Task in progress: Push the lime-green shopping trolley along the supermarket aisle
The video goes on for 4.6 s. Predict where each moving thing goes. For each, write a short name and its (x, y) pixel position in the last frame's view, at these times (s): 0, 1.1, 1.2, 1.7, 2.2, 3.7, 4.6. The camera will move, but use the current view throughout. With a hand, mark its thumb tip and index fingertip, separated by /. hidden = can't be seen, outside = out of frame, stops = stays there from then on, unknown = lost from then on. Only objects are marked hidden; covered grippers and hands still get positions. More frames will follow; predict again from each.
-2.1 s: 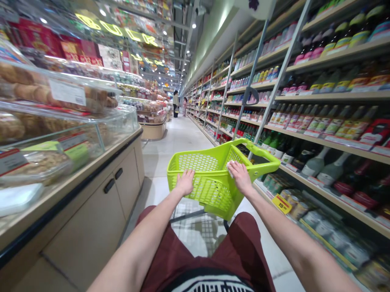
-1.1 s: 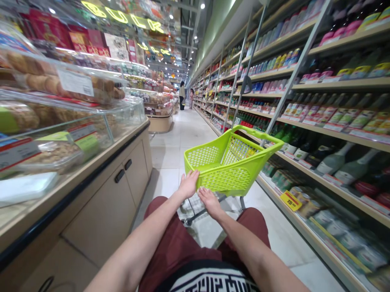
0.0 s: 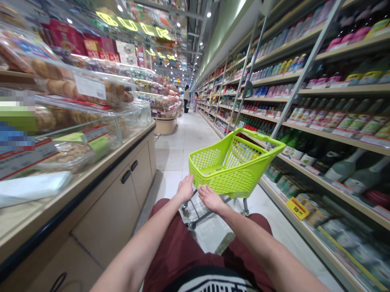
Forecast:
crumpled white wipe: (200, 190) (240, 176) (242, 177) (222, 186) (214, 178) (204, 173) (237, 181)
left hand: (189, 189)/(194, 176) (218, 199)/(222, 183) (217, 198)/(224, 183) (211, 189)/(218, 179) (197, 188)/(204, 175) (192, 193)/(199, 179) (213, 186)/(218, 178)
right hand: (201, 196)/(197, 193) (242, 181)/(240, 170) (244, 182)/(242, 172) (226, 198)/(218, 191) (218, 192)/(211, 186) (207, 186)/(201, 180) (242, 191)/(235, 181)

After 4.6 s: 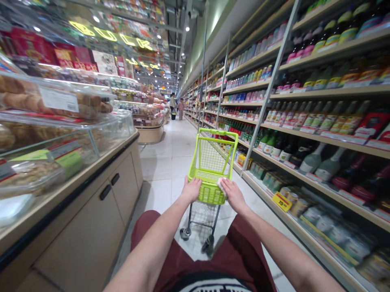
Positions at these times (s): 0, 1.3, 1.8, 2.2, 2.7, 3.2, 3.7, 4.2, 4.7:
lime-green shopping trolley: (213, 168) (201, 170) (197, 170) (198, 173) (202, 175) (200, 175) stops
crumpled white wipe: (221, 183) (223, 190) (219, 176) (209, 196) (206, 194) (200, 191) (190, 186) (171, 186) (167, 177)
left hand: (197, 190)/(203, 182) (208, 197)/(215, 186) (197, 190)/(204, 178) (189, 199)/(196, 187) (184, 201)/(191, 187) (181, 200)/(189, 185) (175, 200)/(183, 184) (162, 199)/(164, 181) (163, 204)/(162, 184)
right hand: (226, 192)/(218, 183) (229, 193)/(220, 188) (225, 186)/(218, 177) (215, 202)/(208, 196) (211, 198)/(203, 192) (204, 196)/(196, 189) (194, 193)/(186, 186) (174, 195)/(167, 189) (172, 186)/(162, 180)

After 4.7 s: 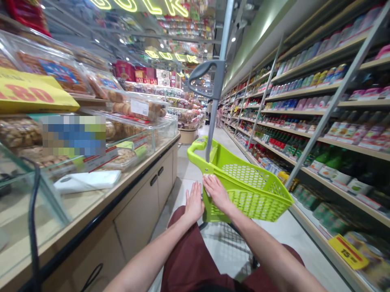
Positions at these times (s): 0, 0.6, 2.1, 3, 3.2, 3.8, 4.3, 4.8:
crumpled white wipe: (206, 179) (223, 195) (257, 195) (289, 196) (285, 204) (283, 205) (250, 197) (240, 188)
left hand: (199, 203)/(200, 185) (211, 203)/(213, 184) (239, 207)/(247, 191) unknown
right hand: (210, 189)/(202, 181) (230, 202)/(221, 193) (260, 205)/(254, 195) (291, 211)/(286, 197) (287, 216)/(282, 203) (282, 213)/(279, 201) (255, 209)/(248, 197) (243, 199)/(236, 189)

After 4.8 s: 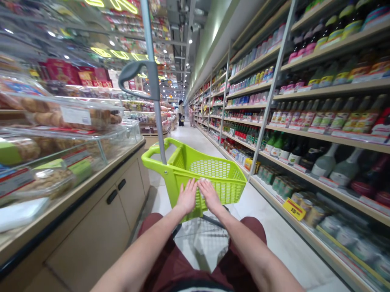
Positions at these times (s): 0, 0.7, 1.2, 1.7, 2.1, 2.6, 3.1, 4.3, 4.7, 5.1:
lime-green shopping trolley: (196, 178) (194, 181) (195, 182) (198, 185) (198, 185) (198, 191) (200, 187) stops
crumpled white wipe: (200, 182) (211, 177) (208, 178) (223, 183) (224, 185) (225, 187) (218, 187) (218, 182) (215, 189) (181, 175)
left hand: (191, 199)/(196, 183) (183, 179)/(187, 171) (182, 184)/(187, 174) (183, 184)/(189, 177) (184, 185)/(189, 176) (180, 185)/(184, 176) (181, 186)/(186, 175) (192, 186)/(197, 177) (213, 191)/(214, 187) (180, 177)/(183, 174)
right hand: (205, 192)/(198, 184) (215, 180)/(210, 175) (214, 181)/(208, 175) (224, 184)/(220, 182) unknown

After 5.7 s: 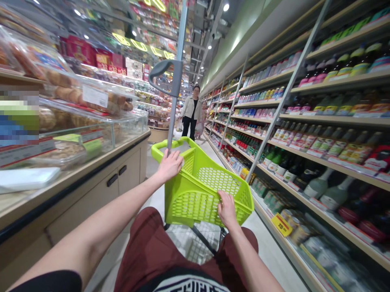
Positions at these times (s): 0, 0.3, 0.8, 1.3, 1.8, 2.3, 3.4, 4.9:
crumpled white wipe: (182, 162) (184, 165) (189, 168) (194, 172) (196, 177) (198, 181) (228, 193) (239, 194)
left hand: (182, 164)/(183, 163) (189, 173)/(188, 172) (189, 172)/(189, 171) (193, 174)/(195, 173) (207, 187)/(210, 184) (194, 191)/(194, 175) (197, 192)/(198, 177) (195, 191)/(199, 177)
right hand: (222, 205)/(218, 192) (222, 205)/(218, 192) (222, 205)/(217, 192) (222, 205)/(217, 192) (216, 195)/(215, 184) (199, 187)/(196, 181) (229, 194)/(225, 193) (243, 199)/(240, 191)

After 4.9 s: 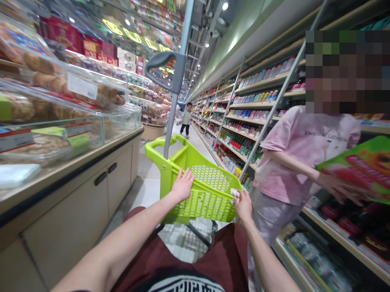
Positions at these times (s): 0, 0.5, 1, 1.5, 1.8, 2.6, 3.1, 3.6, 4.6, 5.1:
crumpled white wipe: (235, 194) (225, 190) (218, 188) (229, 191) (198, 180) (163, 145) (163, 133) (165, 128) (168, 101) (162, 136)
left hand: (191, 191)/(195, 176) (192, 191)/(196, 176) (193, 192)/(196, 176) (168, 166)/(167, 152) (168, 167)/(168, 153) (160, 169)/(163, 155) (156, 168)/(158, 153) (156, 161)/(155, 143) (161, 171)/(163, 155) (159, 170)/(163, 155)
right hand: (238, 199)/(235, 191) (229, 201)/(226, 189) (222, 198)/(219, 188) (233, 199)/(230, 189) (205, 187)/(199, 177) (169, 153)/(161, 147) (170, 143)/(162, 137) (174, 141)/(165, 134) (177, 116)/(167, 108) (173, 145)/(163, 139)

